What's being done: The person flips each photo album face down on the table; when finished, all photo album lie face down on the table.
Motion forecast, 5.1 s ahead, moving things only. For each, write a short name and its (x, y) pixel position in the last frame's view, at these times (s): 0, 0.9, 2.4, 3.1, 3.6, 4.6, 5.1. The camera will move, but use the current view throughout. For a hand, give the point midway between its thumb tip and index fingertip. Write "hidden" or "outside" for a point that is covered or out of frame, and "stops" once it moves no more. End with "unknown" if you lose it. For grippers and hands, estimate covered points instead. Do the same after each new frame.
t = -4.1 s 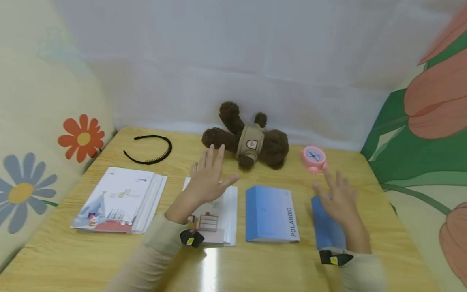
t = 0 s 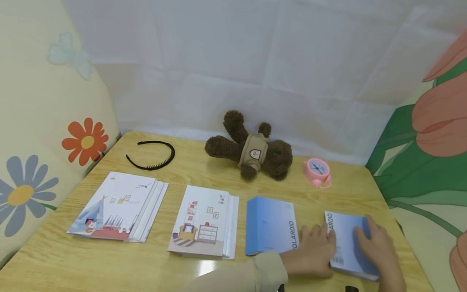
blue Polaroid photo album: (272, 225) (275, 227) (274, 217) (275, 216) (283, 216) (284, 229) (287, 228)
left hand: (317, 249) (245, 233) (260, 221) (267, 233) (259, 226) (222, 220) (170, 232)
right hand: (343, 218) (268, 202) (261, 187) (269, 186) (279, 190) (256, 196) (207, 198)

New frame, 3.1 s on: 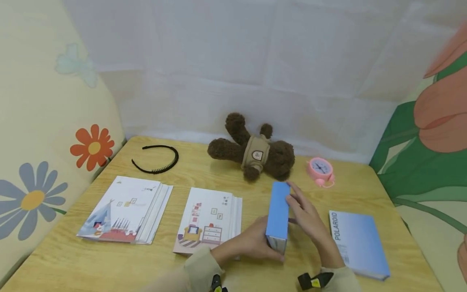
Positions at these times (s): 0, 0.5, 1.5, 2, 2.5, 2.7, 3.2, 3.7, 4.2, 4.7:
blue Polaroid photo album: (279, 216) (287, 216) (288, 229) stops
white and pink album with room illustration: (209, 221) (209, 221) (209, 221) (209, 223) (211, 223) (208, 220) (215, 213) (227, 211) (226, 211) (226, 222)
left hand: (271, 233) (263, 226) (226, 221) (175, 233) (182, 233) (178, 227) (197, 223) (211, 225) (218, 234) (197, 234)
right hand: (271, 186) (282, 190) (259, 197) (211, 199) (209, 201) (206, 197) (212, 182) (221, 176) (222, 177) (233, 195)

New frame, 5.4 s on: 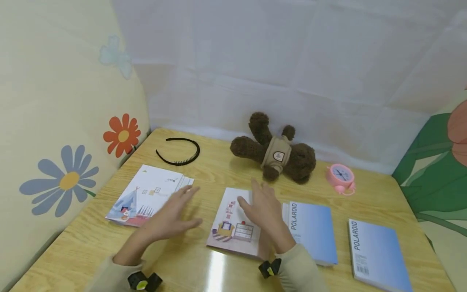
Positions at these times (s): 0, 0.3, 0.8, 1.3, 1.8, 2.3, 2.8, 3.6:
white and blue album with tent illustration: (150, 198) (150, 198) (148, 199) (149, 195) (153, 191) (164, 191) (164, 192) (168, 202)
left hand: (186, 204) (122, 192) (112, 206) (115, 197) (130, 193) (146, 200) (154, 216) (141, 217)
right hand: (230, 187) (193, 177) (161, 176) (162, 174) (157, 160) (162, 153) (161, 154) (175, 173)

